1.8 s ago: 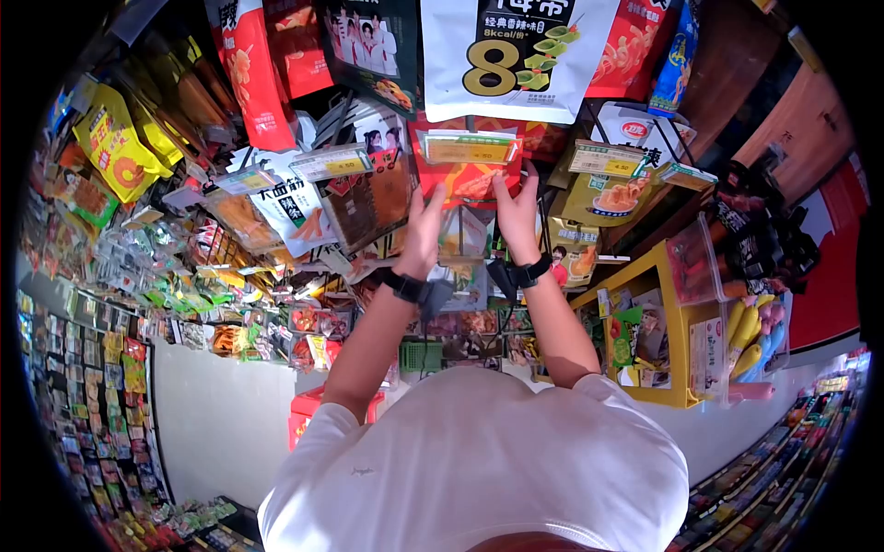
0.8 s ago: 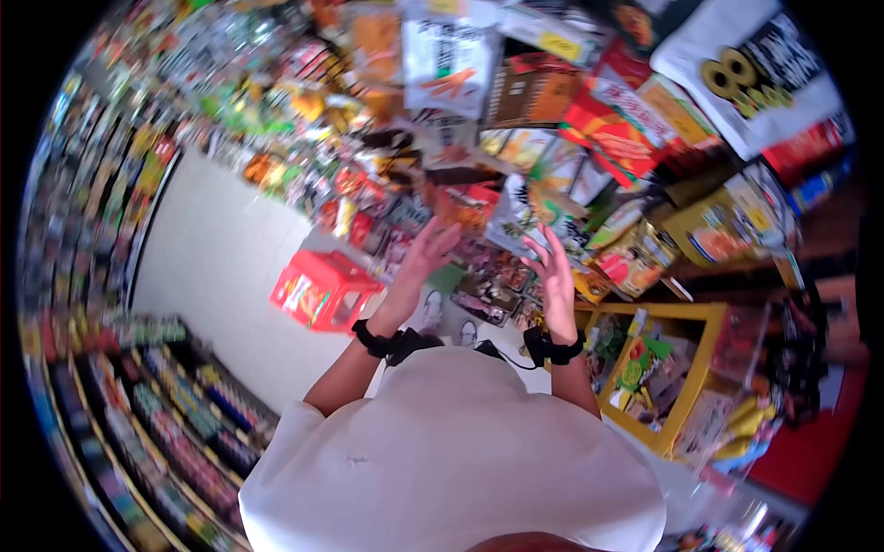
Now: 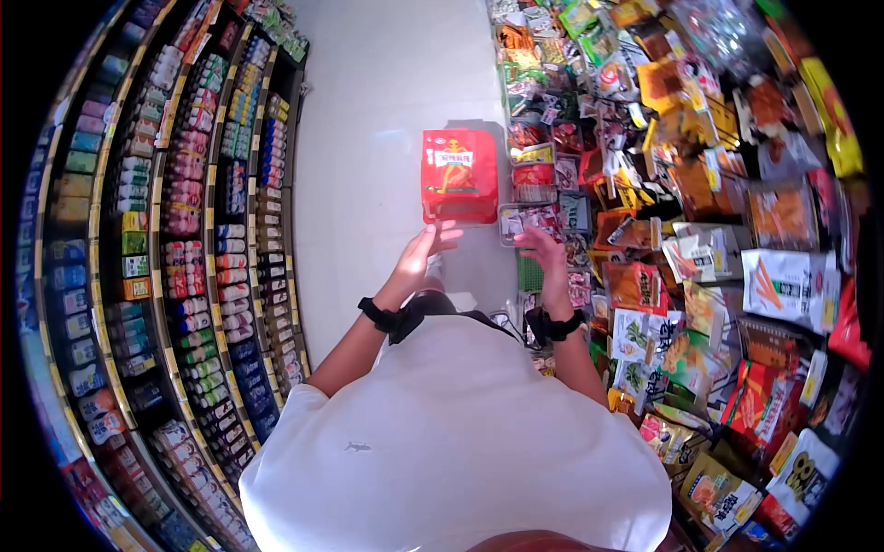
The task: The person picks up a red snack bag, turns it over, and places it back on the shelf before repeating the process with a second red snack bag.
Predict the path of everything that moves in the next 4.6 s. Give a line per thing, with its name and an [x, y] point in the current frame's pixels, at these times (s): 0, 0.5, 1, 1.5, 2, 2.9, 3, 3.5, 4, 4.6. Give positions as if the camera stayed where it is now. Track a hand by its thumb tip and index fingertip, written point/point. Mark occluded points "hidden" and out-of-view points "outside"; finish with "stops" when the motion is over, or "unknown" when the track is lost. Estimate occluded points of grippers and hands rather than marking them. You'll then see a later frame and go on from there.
red snack bag: [453, 163] [453, 163] [453, 163] [453, 161] [452, 161] [429, 106] [427, 96] [421, 94] [486, 117] [593, 243]
left hand: [428, 221]/[453, 220] [373, 142]/[400, 148] [414, 144]/[427, 157] [447, 169]/[434, 160] [445, 175]/[432, 171] [414, 120]/[412, 112] [411, 115]/[408, 104] [403, 130]/[401, 107] [445, 131]/[456, 110] [554, 241]/[572, 222]
right hand: [562, 242]/[526, 224] [474, 150]/[458, 153] [459, 145]/[464, 147] [465, 169]/[476, 169] [460, 163]/[472, 158] [443, 113]/[450, 105] [442, 107]/[450, 96] [445, 110]/[456, 100] [493, 150]/[515, 130] [583, 290]/[613, 281]

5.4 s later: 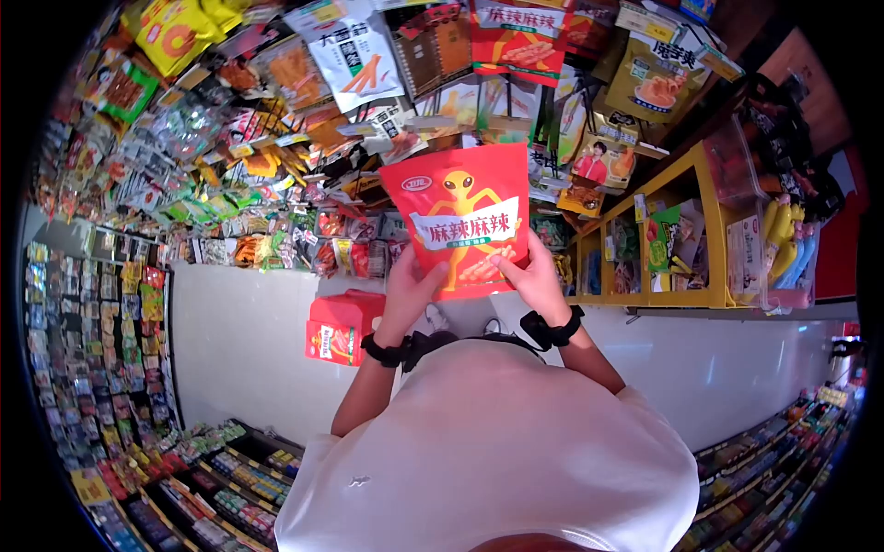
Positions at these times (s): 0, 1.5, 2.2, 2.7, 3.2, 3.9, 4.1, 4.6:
red snack bag: [463, 224] [525, 43] [520, 34] [512, 33] stops
left hand: [444, 261]/[435, 234] [497, 74]/[489, 52] [495, 53]/[481, 36] [413, 215]/[398, 198] [308, 330]/[293, 321] [263, 380]/[264, 369] [280, 375]/[285, 371] [310, 371]/[323, 370]
right hand: [495, 254]/[504, 224] [555, 66]/[553, 60] [549, 42]/[563, 38] [517, 169]/[515, 167] [350, 284]/[343, 264] [264, 304]/[268, 304] [277, 305]/[288, 314] [308, 310]/[320, 318]

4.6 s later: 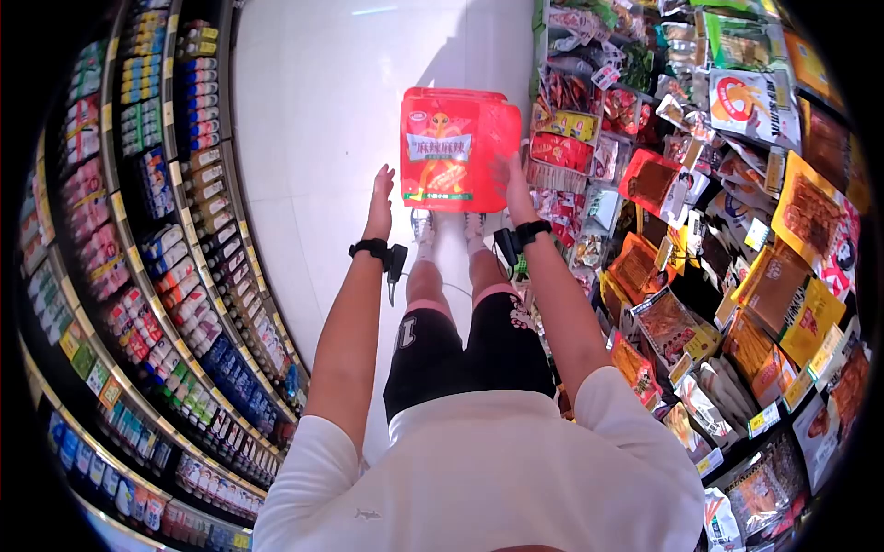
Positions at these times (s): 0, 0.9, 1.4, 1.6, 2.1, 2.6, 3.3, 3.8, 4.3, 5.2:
red snack bag: [439, 149] [445, 162] [457, 134] [474, 173] [475, 515] outside outside outside outside outside
left hand: [383, 167]/[385, 162] [425, 174]/[419, 172] [416, 163]/[406, 152] [410, 242]/[396, 207] outside/[375, 551] outside outside outside outside/[603, 551] outside/[655, 548]
right hand: [516, 148]/[492, 151] [461, 170]/[468, 157] [492, 171]/[504, 131] [521, 236]/[541, 183] [515, 544]/[583, 529] outside outside outside outside outside

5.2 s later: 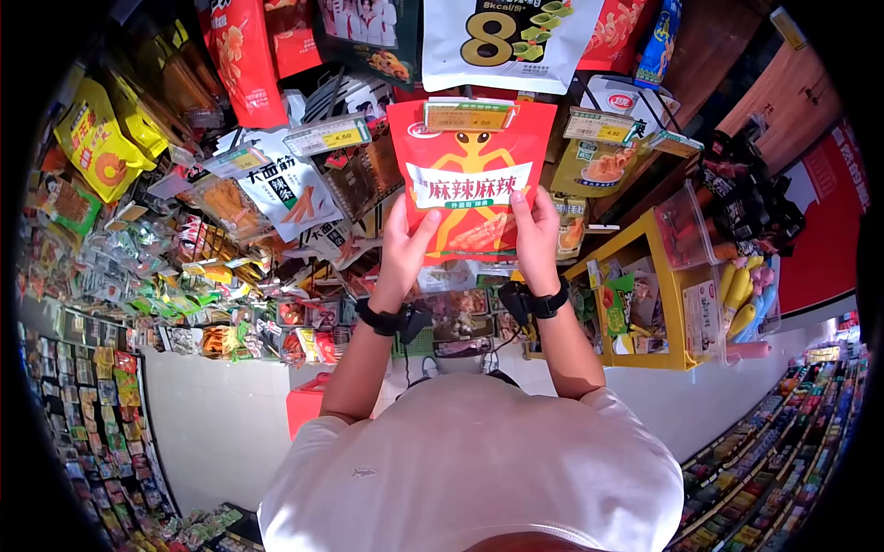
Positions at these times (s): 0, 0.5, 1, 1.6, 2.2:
red snack bag: [471, 181] [462, 156] [459, 143] stops
left hand: [438, 204]/[431, 182] [434, 172]/[427, 158] [427, 162]/[425, 153] [390, 333]/[366, 306] [302, 512]/[294, 490]
right hand: [516, 189]/[508, 181] [502, 157]/[495, 158] [497, 142]/[498, 137] [458, 264]/[450, 264] [311, 427]/[306, 422]

